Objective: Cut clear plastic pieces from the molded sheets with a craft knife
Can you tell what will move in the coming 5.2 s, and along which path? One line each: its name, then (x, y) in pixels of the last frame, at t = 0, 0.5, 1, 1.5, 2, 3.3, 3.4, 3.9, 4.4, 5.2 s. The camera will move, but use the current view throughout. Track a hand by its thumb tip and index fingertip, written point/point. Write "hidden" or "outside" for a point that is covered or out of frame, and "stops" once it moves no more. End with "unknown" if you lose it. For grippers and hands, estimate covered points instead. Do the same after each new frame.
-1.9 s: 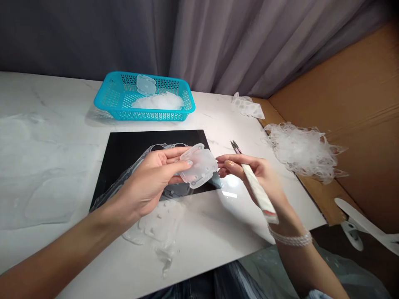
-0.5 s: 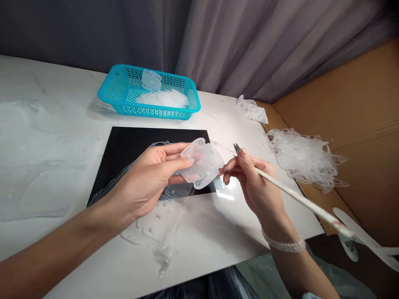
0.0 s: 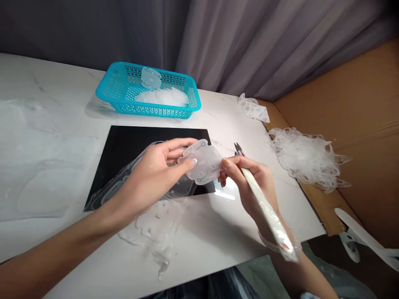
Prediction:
craft knife with white wrapped handle: (266, 209) (263, 203) (272, 208) (244, 206) (257, 218) (235, 188) (230, 185) (222, 184) (243, 167) (226, 179)
clear square plastic piece: (203, 162) (213, 159) (211, 167) (212, 167) (210, 164) (204, 155) (202, 158) (198, 161) (197, 153) (194, 151)
left hand: (202, 155)/(201, 139) (186, 151)/(188, 124) (210, 161)/(216, 163) (215, 164)/(225, 171) (210, 160)/(218, 167) (206, 153)/(216, 156) (205, 152)/(216, 155) (203, 152)/(210, 159) (197, 146)/(206, 151) (200, 148)/(211, 149)
right hand: (222, 160)/(221, 177) (229, 157)/(226, 171) (239, 159)/(228, 164) (224, 175)/(221, 173) (239, 174)/(238, 178) (219, 163)/(218, 160) (214, 162)/(216, 160) (211, 163)/(208, 166) (238, 151)/(235, 156) (211, 157)/(207, 158)

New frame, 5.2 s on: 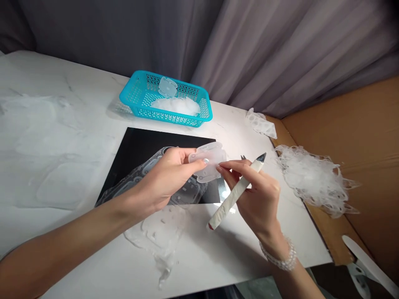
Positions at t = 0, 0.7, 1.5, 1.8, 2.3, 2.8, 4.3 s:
craft knife with white wrapped handle: (237, 192) (283, 222) (258, 266) (253, 204) (270, 207) (245, 204) (260, 202)
clear square plastic piece: (208, 161) (205, 156) (207, 165) (205, 163) (221, 160) (211, 167) hidden
left hand: (216, 160)/(225, 161) (207, 152)/(213, 153) (211, 157)/(217, 155) (215, 163)/(217, 153) (192, 176)/(207, 139) (196, 143)/(204, 159) (148, 92)/(150, 84)
right hand: (223, 168)/(220, 169) (252, 168)/(254, 187) (217, 243)/(234, 261) (230, 166)/(229, 181) (236, 164)/(230, 171) (232, 175)/(227, 169) (237, 166)/(222, 164)

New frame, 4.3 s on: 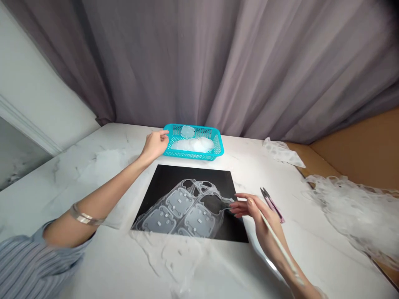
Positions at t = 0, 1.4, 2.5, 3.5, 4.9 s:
craft knife with white wrapped handle: (277, 242) (248, 187) hidden (225, 234) (220, 230)
clear square plastic piece: (200, 220) (210, 207) (201, 210) stops
clear molded plastic sheet: (182, 221) (194, 208) (188, 205) (176, 203) (176, 203)
left hand: (174, 141)/(175, 135) (184, 196)/(188, 195) (170, 203)/(180, 197) (183, 242)/(192, 222) (179, 237)/(190, 225)
right hand: (247, 199)/(235, 197) (234, 172)/(237, 176) unknown

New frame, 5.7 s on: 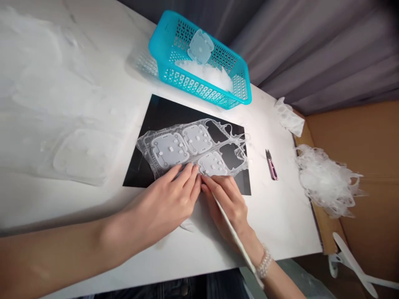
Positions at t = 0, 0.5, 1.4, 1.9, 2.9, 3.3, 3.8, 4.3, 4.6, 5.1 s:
craft knife with white wrapped handle: (234, 233) (210, 235) (337, 171) (301, 161) (346, 173) (330, 170) (331, 162) (312, 158) (320, 153) (301, 155)
clear square plastic piece: (213, 166) (213, 166) (245, 164) (226, 155) (225, 156) (224, 159) (219, 162) (221, 168) (216, 164) (220, 168)
left hand: (186, 197)/(198, 180) (190, 194)/(194, 181) (225, 170)/(226, 164) (213, 147)/(216, 151) (205, 137)/(221, 146) (215, 152)/(223, 149) (207, 149)/(217, 148) (211, 157)/(223, 157) (209, 154)/(217, 153) (210, 156)/(218, 155)
right hand: (206, 186)/(199, 176) (200, 184)/(195, 172) (311, 147)/(285, 148) (281, 142)/(261, 144) (306, 158)/(280, 165) (304, 158)/(289, 172) (287, 152)/(269, 162) (243, 170)/(245, 190) (273, 152)/(256, 175) (244, 175)/(251, 191)

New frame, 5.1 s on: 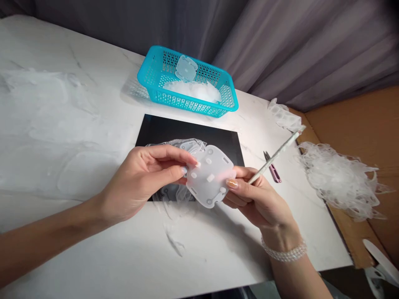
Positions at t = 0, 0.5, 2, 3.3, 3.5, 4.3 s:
craft knife with white wrapped handle: (276, 155) (266, 157) (291, 112) (282, 132) (293, 141) (243, 112)
clear square plastic piece: (210, 176) (210, 176) (223, 139) hidden hidden hidden
clear molded plastic sheet: (175, 189) (175, 189) (175, 189) (198, 163) (205, 161) (182, 159)
left hand: (191, 165)/(196, 164) (190, 166)/(196, 164) (178, 150)/(185, 143) (165, 141)/(164, 145) (180, 142)/(175, 143) (163, 139)/(155, 140)
right hand: (226, 181)/(237, 197) (227, 176)/(230, 183) (237, 126)/(236, 137) (251, 147)/(249, 147) (268, 142)/(264, 147) (242, 119)/(243, 122)

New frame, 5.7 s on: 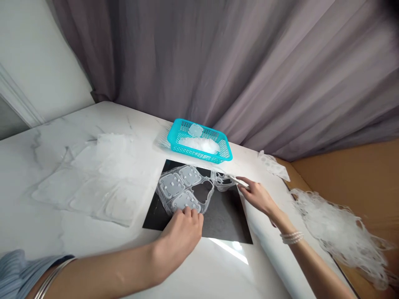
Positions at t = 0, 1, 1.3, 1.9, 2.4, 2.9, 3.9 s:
craft knife with white wrapped handle: (239, 181) (221, 197) (220, 197) (216, 228) (213, 223) (270, 181) (227, 215)
clear square plastic piece: hidden (194, 187) (194, 187) (194, 187) (194, 187) (230, 178) (195, 210)
clear molded plastic sheet: (186, 190) (194, 207) stops
left hand: (186, 223)/(190, 228) (196, 227)/(194, 202) (195, 227)/(192, 200) (194, 229)/(191, 203) (191, 231)/(189, 200) (200, 211)/(193, 207) (199, 203)/(200, 213)
right hand: (240, 185)/(236, 178) (200, 198)/(193, 195) (197, 196)/(191, 194) (197, 209)/(186, 202) (195, 201)/(185, 195) (250, 175)/(247, 172) (203, 197)/(217, 201)

